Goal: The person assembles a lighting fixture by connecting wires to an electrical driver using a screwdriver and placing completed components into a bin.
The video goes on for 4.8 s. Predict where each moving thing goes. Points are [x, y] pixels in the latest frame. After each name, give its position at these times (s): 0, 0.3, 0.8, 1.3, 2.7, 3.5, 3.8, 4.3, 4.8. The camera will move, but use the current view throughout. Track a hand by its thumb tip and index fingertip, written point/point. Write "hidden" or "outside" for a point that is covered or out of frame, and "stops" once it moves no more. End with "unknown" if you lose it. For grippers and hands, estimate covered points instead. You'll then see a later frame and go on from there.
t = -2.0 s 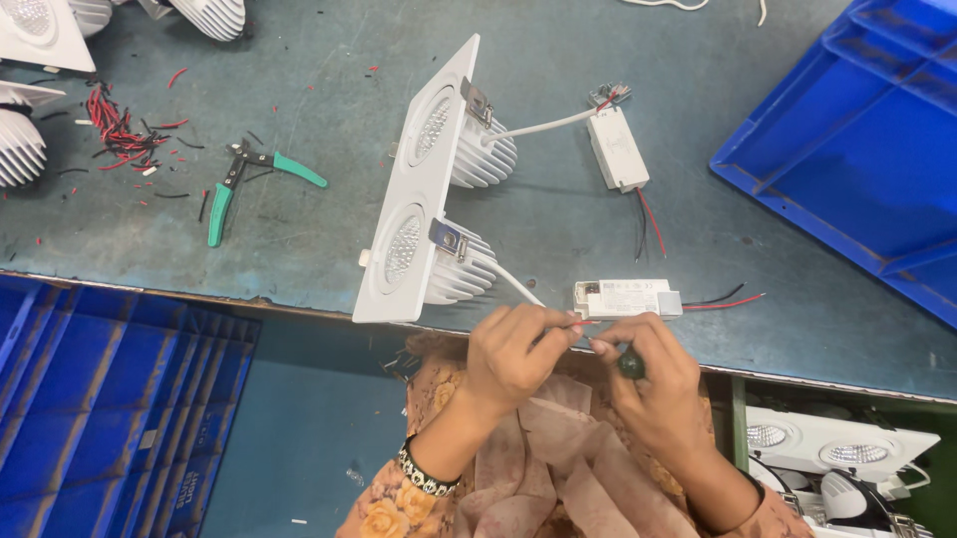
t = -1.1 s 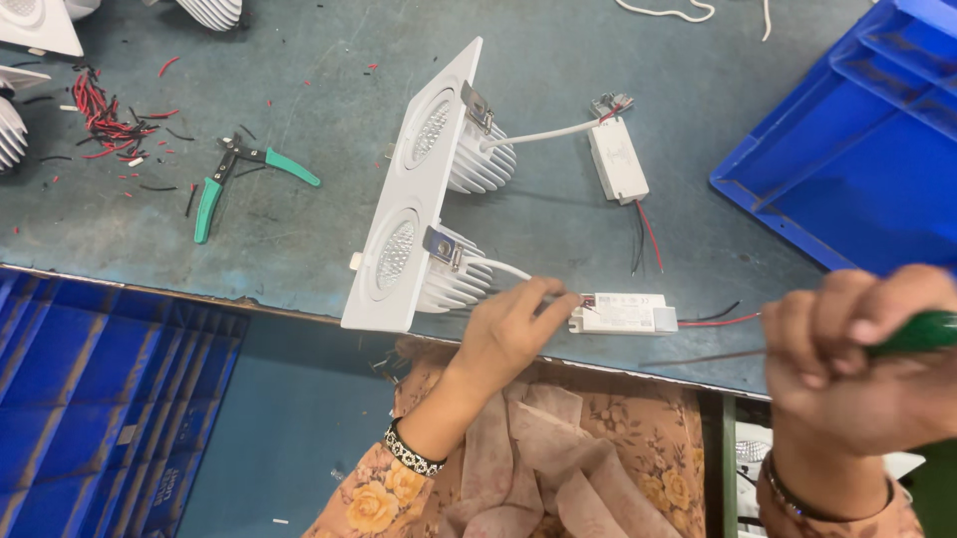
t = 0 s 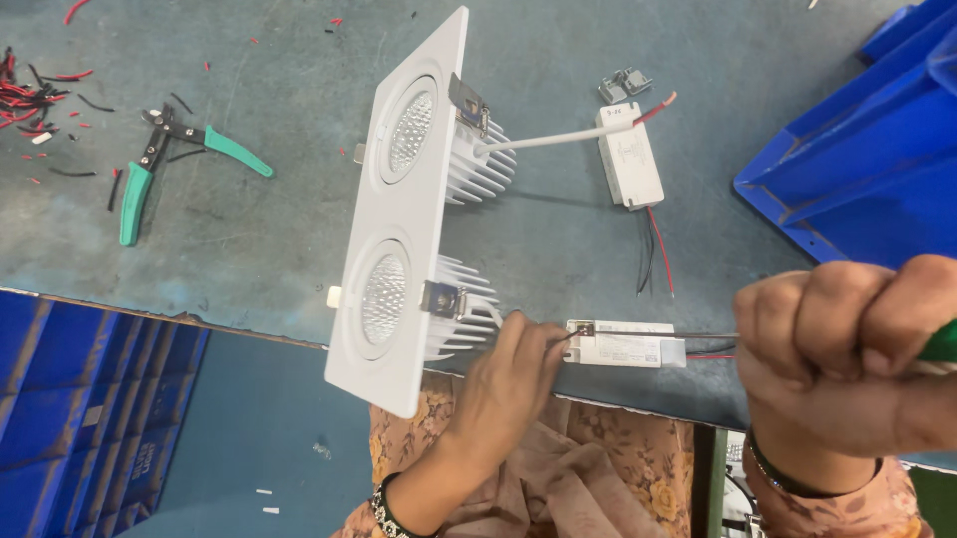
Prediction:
green-handled screwdriver: [882, 341] [869, 338] [863, 345] [858, 356] [844, 387] [822, 388] [854, 360] [868, 361] [842, 354]
white twin downlight fixture with cables: [410, 212] [409, 219] [406, 221] [407, 220] [405, 230] stops
right hand: outside/[885, 349] [951, 363]/[869, 347] [923, 380]/[861, 356] [955, 397]/[848, 366] [754, 462]/[811, 429] [925, 376]/[802, 406] outside/[837, 383] outside/[851, 378] outside/[817, 381]

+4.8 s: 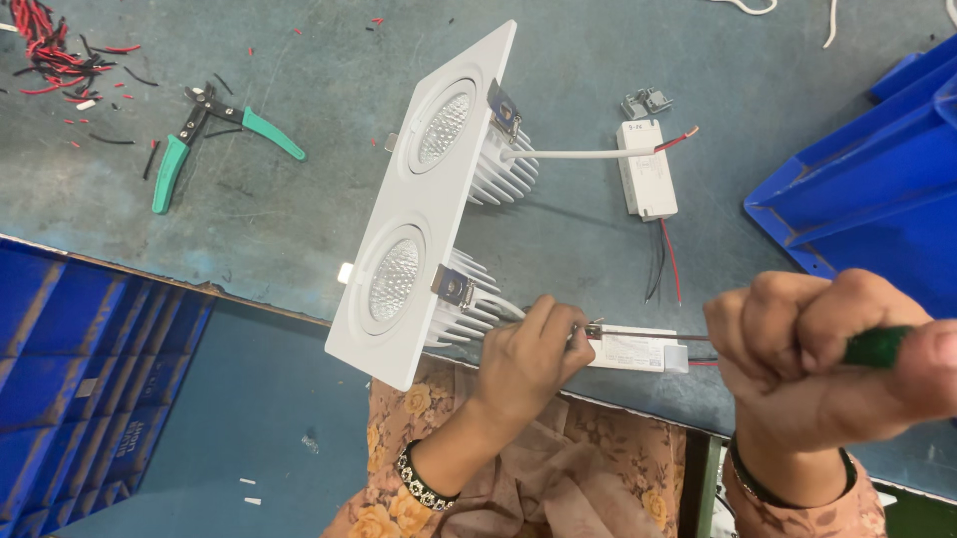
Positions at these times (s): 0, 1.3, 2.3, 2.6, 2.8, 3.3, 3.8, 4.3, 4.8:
green-handled screwdriver: [849, 345] [772, 368] [772, 362] [772, 365] [776, 365] [822, 346] [658, 353] [724, 349] [630, 355]
white LED driver with red and black leads: [634, 350] [634, 350] [634, 350] [634, 350] [634, 350] [634, 350] [634, 350] [634, 350] [605, 358]
left hand: [578, 327]/[572, 322] [571, 333]/[561, 328] [571, 347]/[561, 333] [571, 341]/[561, 333] [571, 336]/[561, 332] [582, 341]/[576, 323] [587, 337]/[573, 301] [578, 338]/[580, 321] [589, 347]/[584, 337]
right hand: outside/[823, 372] [873, 368]/[753, 383] [860, 354]/[747, 383] [862, 357]/[748, 387] [868, 357]/[750, 387] [897, 357]/[789, 367] [614, 347]/[623, 325] [671, 345]/[686, 309] [631, 355]/[617, 338]

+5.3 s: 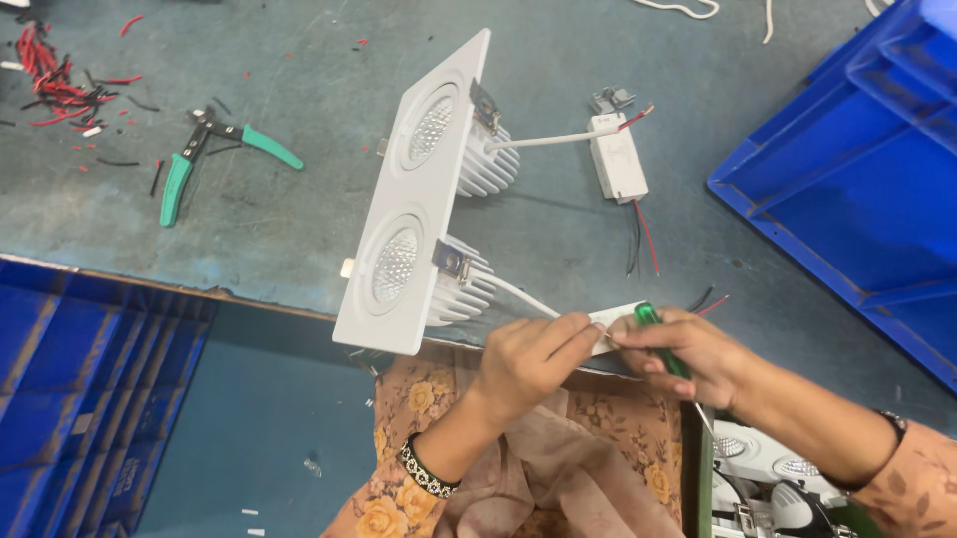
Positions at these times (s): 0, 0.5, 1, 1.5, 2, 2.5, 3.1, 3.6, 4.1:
green-handled screwdriver: [676, 365] [903, 349] [797, 268] [803, 265] [781, 259] [743, 271] [740, 269] [758, 281] [800, 283]
left hand: [581, 341]/[591, 327] [571, 316]/[567, 305] [564, 312]/[561, 301] [562, 312]/[559, 301] [558, 323]/[559, 307] [561, 338]/[551, 323] [555, 330]/[555, 325] [563, 316]/[571, 300] [560, 322]/[577, 310]
right hand: [623, 336]/[623, 349] [954, 321]/[847, 323] [876, 227]/[778, 293] [887, 230]/[782, 292] [863, 220]/[768, 286] [753, 277]/[746, 279] [746, 279]/[735, 277] [802, 266]/[733, 298] [908, 265]/[791, 305]

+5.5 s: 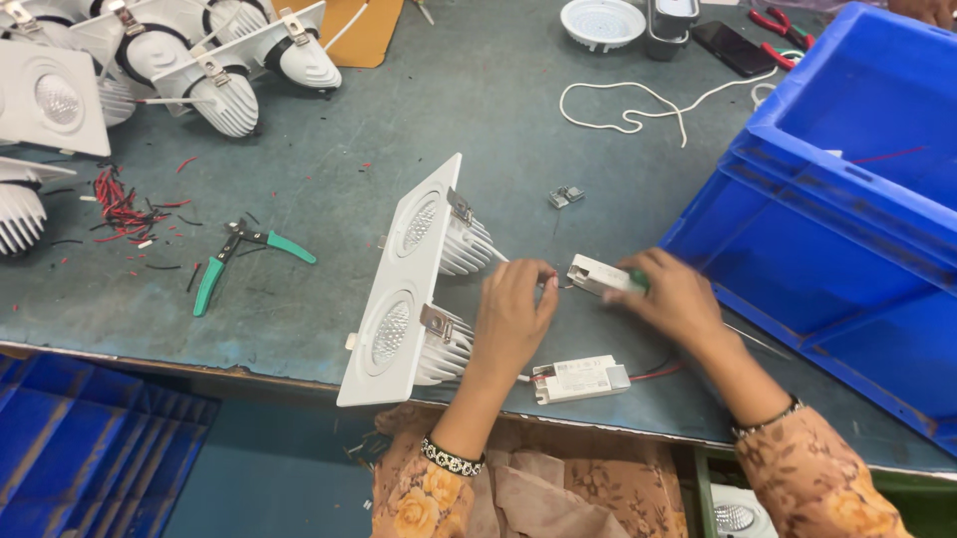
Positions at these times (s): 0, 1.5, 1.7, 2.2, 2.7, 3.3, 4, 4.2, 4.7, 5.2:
green-handled screwdriver: [643, 281] [614, 296] [622, 295] [592, 289] [735, 232] [664, 218] [652, 218] [654, 216] [647, 218] [635, 227]
white LED driver with red and black leads: [604, 278] [578, 317] stops
left hand: [556, 281]/[549, 273] [550, 292]/[543, 287] [548, 283]/[545, 279] [545, 286]/[542, 280] [540, 299]/[535, 293] [526, 310]/[530, 298] stops
right hand: [611, 291]/[627, 272] [584, 315]/[578, 284] [589, 297]/[585, 273] [580, 297]/[572, 285] [789, 199]/[713, 248] [715, 177]/[660, 235] [700, 179]/[650, 236] [701, 178]/[649, 235] [687, 179]/[640, 237] [665, 194]/[629, 251]

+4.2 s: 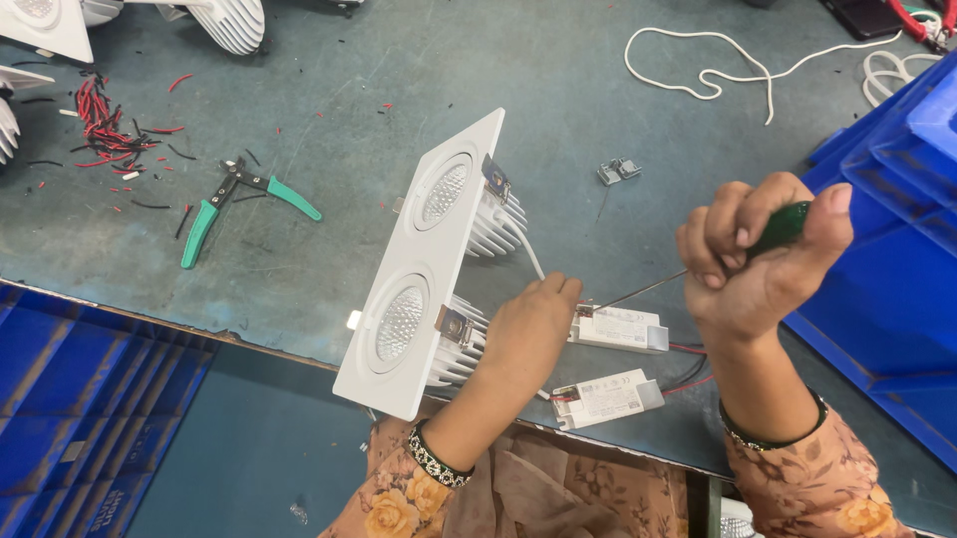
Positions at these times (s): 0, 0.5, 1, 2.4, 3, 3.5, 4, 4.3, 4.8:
green-handled screwdriver: [766, 233] [757, 236] [740, 248] [754, 239] [754, 247] [744, 251] [740, 252] [745, 251] [727, 263]
right hand: [856, 195]/[749, 254] [839, 196]/[738, 256] [803, 214]/[719, 273] [823, 207]/[730, 272] [829, 213]/[734, 278] [826, 219]/[727, 284] [816, 219]/[722, 282] [824, 218]/[727, 280] [789, 233]/[709, 290]

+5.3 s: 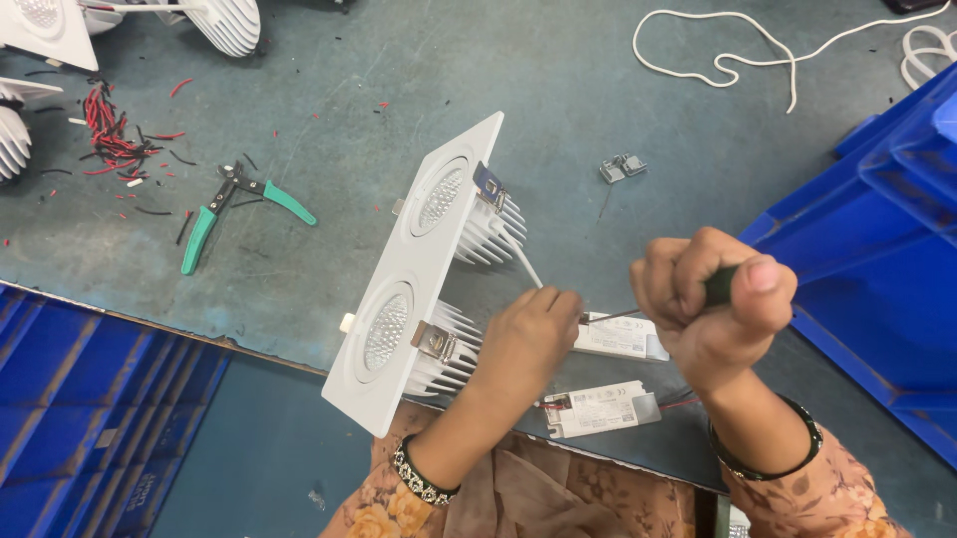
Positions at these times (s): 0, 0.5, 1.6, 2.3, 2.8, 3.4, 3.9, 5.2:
green-handled screwdriver: [718, 287] [728, 298] [735, 284] [734, 280] [743, 262] [767, 261] [741, 268] [672, 296]
small gray terminal covers: [622, 167] [622, 167] [622, 167] [622, 167] [622, 167] [622, 167] [622, 167] [565, 503]
left hand: [576, 323]/[574, 312] [569, 340]/[568, 324] [564, 337]/[564, 326] [587, 321]/[588, 310] [575, 322]/[581, 307] [563, 335]/[567, 324] [571, 427]/[584, 382] [544, 534]/[549, 523]
right hand: [772, 267]/[697, 317] [788, 272]/[710, 323] [794, 245]/[715, 304] [795, 240]/[716, 301] [815, 224]/[727, 285] [859, 230]/[752, 287] [617, 216]/[642, 199] [570, 519]/[560, 503]

